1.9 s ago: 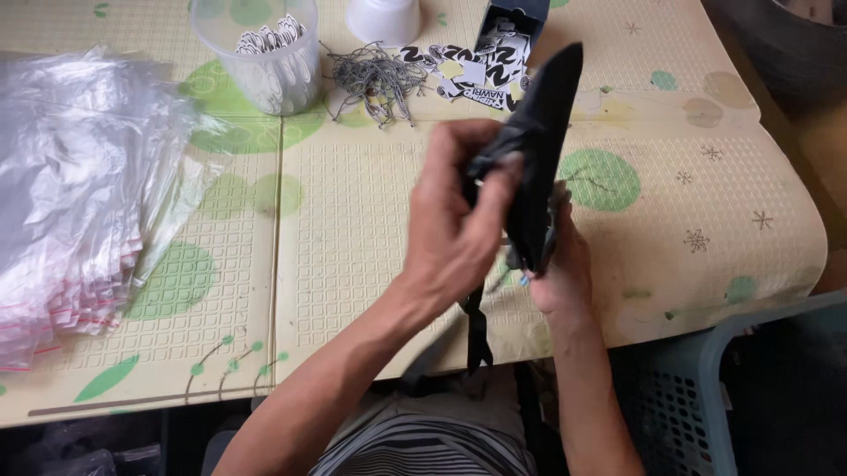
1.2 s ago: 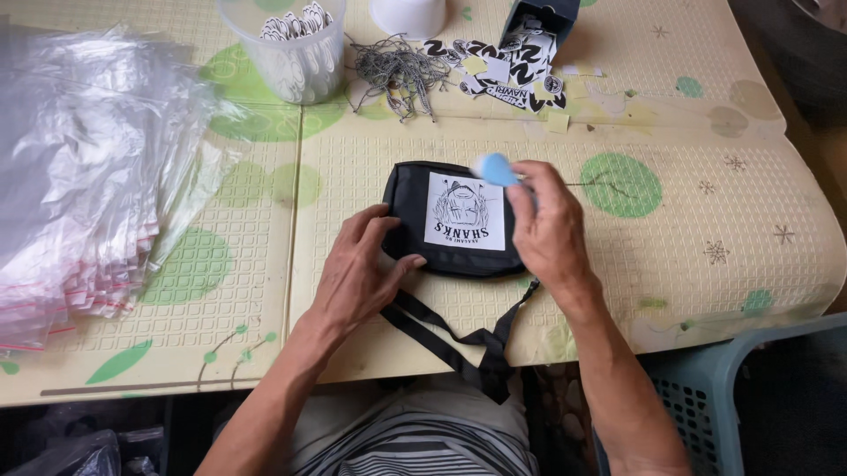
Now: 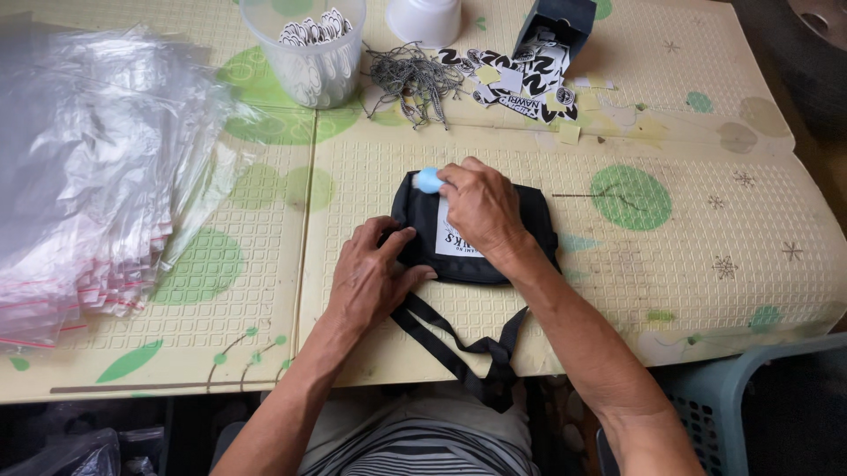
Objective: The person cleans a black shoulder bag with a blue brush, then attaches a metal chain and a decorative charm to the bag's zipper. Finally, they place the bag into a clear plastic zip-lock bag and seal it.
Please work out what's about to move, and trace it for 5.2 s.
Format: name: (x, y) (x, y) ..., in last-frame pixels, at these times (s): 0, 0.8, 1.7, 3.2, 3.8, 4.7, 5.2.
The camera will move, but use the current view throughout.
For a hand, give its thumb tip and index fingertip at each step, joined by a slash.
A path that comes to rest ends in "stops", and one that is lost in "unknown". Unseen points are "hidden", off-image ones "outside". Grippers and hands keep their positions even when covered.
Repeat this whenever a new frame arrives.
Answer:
small blue brush: (438, 184) (564, 274) (513, 185) (440, 231) (430, 211) (448, 268) (602, 296)
left hand: (431, 270)/(412, 230) (435, 269)/(412, 228) (434, 271)/(411, 225) (436, 282)/(392, 208) (432, 281)/(401, 213) (432, 284)/(410, 220) (439, 256)/(422, 252)
right hand: (443, 186)/(438, 180) (574, 263)/(552, 274) (517, 188)/(506, 179) (444, 229)/(434, 229) (435, 213)/(427, 213) (449, 275)/(439, 258) (604, 315)/(606, 281)

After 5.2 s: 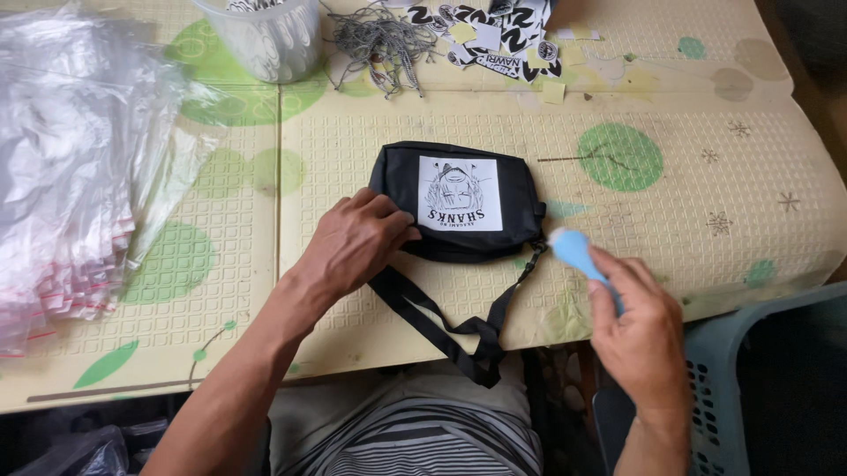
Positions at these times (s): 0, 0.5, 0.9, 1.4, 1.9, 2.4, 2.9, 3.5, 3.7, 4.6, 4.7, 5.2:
black shoulder bag with white patch: (455, 202) (459, 199) (457, 199) (454, 198) (455, 202) (438, 181) (437, 181) (437, 175) (433, 169) stops
small blue brush: (588, 264) (405, 245) (575, 282) (456, 257) (413, 258) (616, 222) (582, 221) stops
left hand: (417, 233)/(400, 230) (413, 201)/(390, 220) (415, 214)/(392, 228) (411, 206)/(390, 226) (410, 204)/(391, 224) (397, 192)/(381, 212) (408, 202)/(398, 210) (403, 198)/(394, 205) (382, 176)/(393, 188) (350, 216)/(376, 183) (351, 214)/(377, 181) (358, 213)/(378, 188)
right hand: (591, 283)/(592, 247) (411, 262)/(402, 245) (577, 297)/(569, 279) (462, 272)/(456, 256) (419, 272)/(408, 251) (611, 236)/(628, 220) (515, 253)/(538, 236) (488, 199)/(502, 206) (489, 188)/(517, 177) (370, 228)/(383, 230) (365, 229)/(383, 228) (440, 238)/(448, 247)

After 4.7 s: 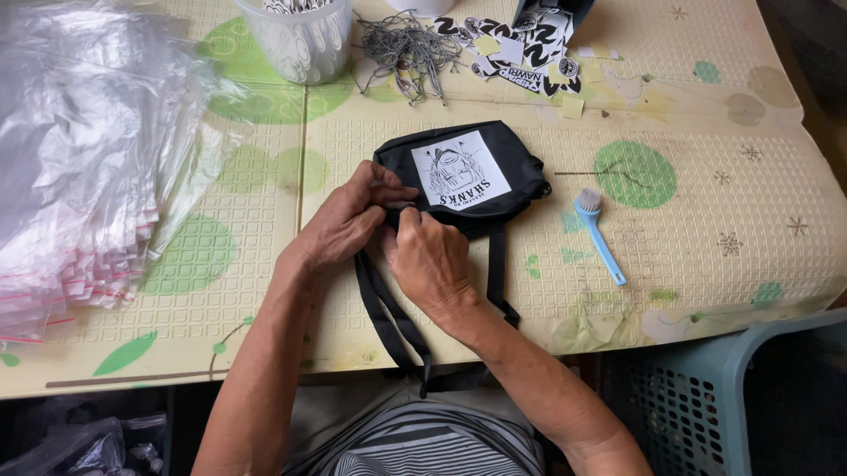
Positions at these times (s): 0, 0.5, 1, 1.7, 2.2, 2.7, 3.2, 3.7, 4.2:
left hand: (376, 218)/(404, 186) (382, 217)/(404, 194) (461, 244)/(459, 215) (470, 220)/(467, 217) (469, 214)/(468, 215) (468, 221)/(475, 217) (464, 207)/(458, 209) (418, 313)/(402, 284) (397, 320)/(395, 304)
right hand: (388, 233)/(406, 233) (461, 246)/(467, 255) (509, 261)/(527, 250) (511, 201)/(544, 182) (526, 218)/(559, 185) (503, 219)/(524, 201) (504, 184)/(531, 164) (510, 185)/(533, 166) (519, 186)/(532, 165)

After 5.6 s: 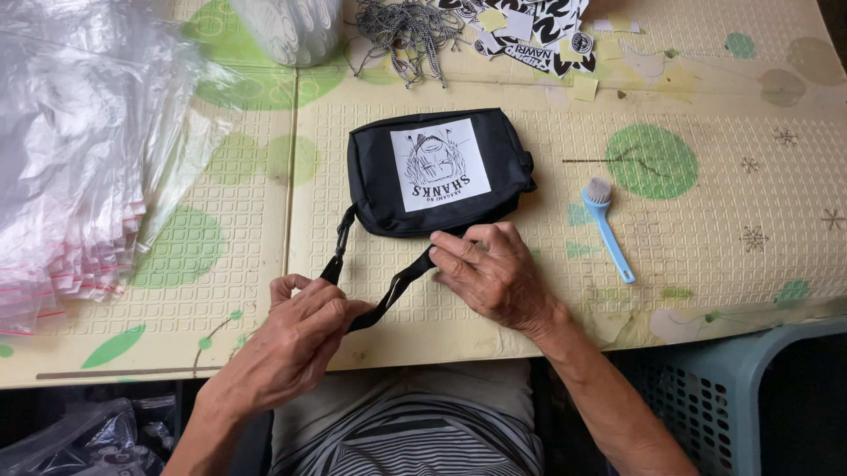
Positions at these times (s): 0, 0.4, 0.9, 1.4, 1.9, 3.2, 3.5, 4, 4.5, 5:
left hand: (333, 324)/(370, 315) (364, 333)/(364, 296) (367, 308)/(368, 305) (475, 233)/(475, 196) (452, 216)/(461, 211) (462, 218)/(462, 216) (463, 210)/(464, 201) (473, 195)/(462, 206) (450, 219)/(449, 217) (422, 256)/(428, 233)
right hand: (429, 267)/(432, 250) (463, 256)/(452, 258) (511, 246)/(505, 250) (502, 219)/(504, 217) (502, 172)/(514, 150) (480, 178)/(524, 154) (498, 194)/(536, 148) (469, 229)/(470, 237) (447, 240)/(465, 254) (438, 247)/(447, 253)

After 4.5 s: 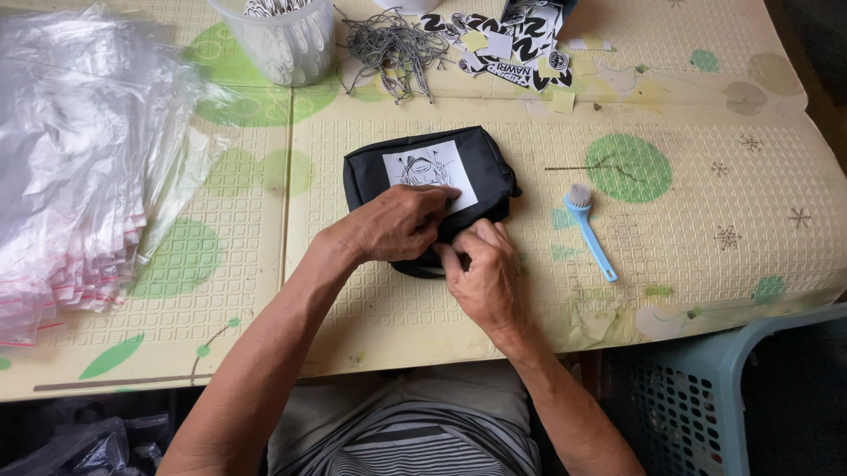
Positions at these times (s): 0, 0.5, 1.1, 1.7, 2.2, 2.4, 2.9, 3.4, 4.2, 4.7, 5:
left hand: (442, 223)/(441, 222) (416, 261)/(422, 239) (407, 246)/(404, 246) (437, 236)/(438, 221) (452, 225)/(454, 223) (453, 224)/(454, 222) (454, 234)/(457, 220) (412, 206)/(395, 158) (442, 189)/(414, 136) (445, 187)/(412, 131) (444, 185)/(410, 129)
right hand: (440, 245)/(457, 257) (432, 251)/(440, 256) (473, 236)/(482, 240) (483, 221)/(491, 229) (492, 210)/(502, 218) (496, 211)/(505, 218) (464, 212)/(461, 188) (468, 210)/(470, 169) (451, 201)/(467, 170) (462, 95)/(460, 105) (431, 48)/(428, 51)

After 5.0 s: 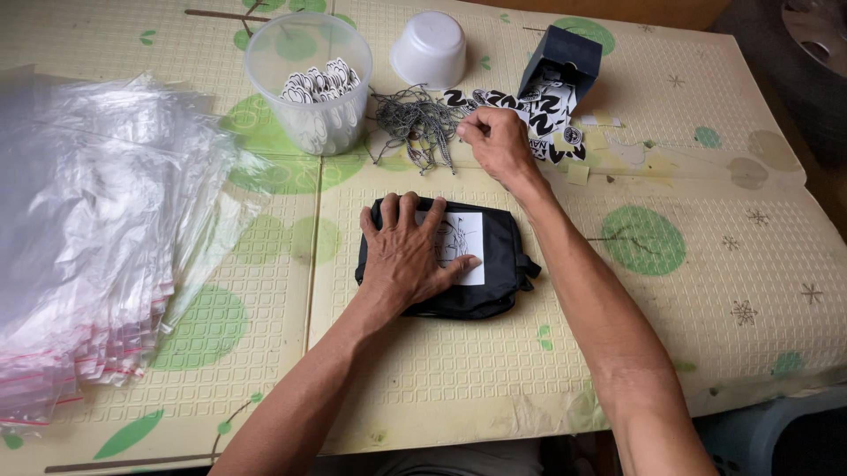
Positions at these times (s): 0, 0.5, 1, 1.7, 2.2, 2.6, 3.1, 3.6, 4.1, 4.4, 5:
short metal ball chain: hidden hidden (474, 61) (494, 224) (495, 265) (487, 271) (478, 285) (484, 284) (482, 280) (482, 289) (472, 287)
left hand: (474, 262)/(440, 205) (471, 262)/(439, 205) (475, 264)/(441, 206) (481, 243)/(466, 238) (498, 259)/(486, 243) (486, 259)/(483, 241) (498, 272)/(496, 254) (494, 256)/(499, 251) (481, 248)/(483, 243) (476, 248)/(478, 233) (468, 261)/(474, 253)
right hand: (460, 128)/(457, 130) (407, 129)/(406, 134) (481, 69)/(482, 75) (505, 227)/(507, 229) (545, 253)/(538, 240) (494, 263)/(486, 256) (487, 263)/(500, 260) (491, 264)/(496, 262) (477, 269)/(482, 266) (477, 281)/(482, 275) (467, 293)/(469, 285)

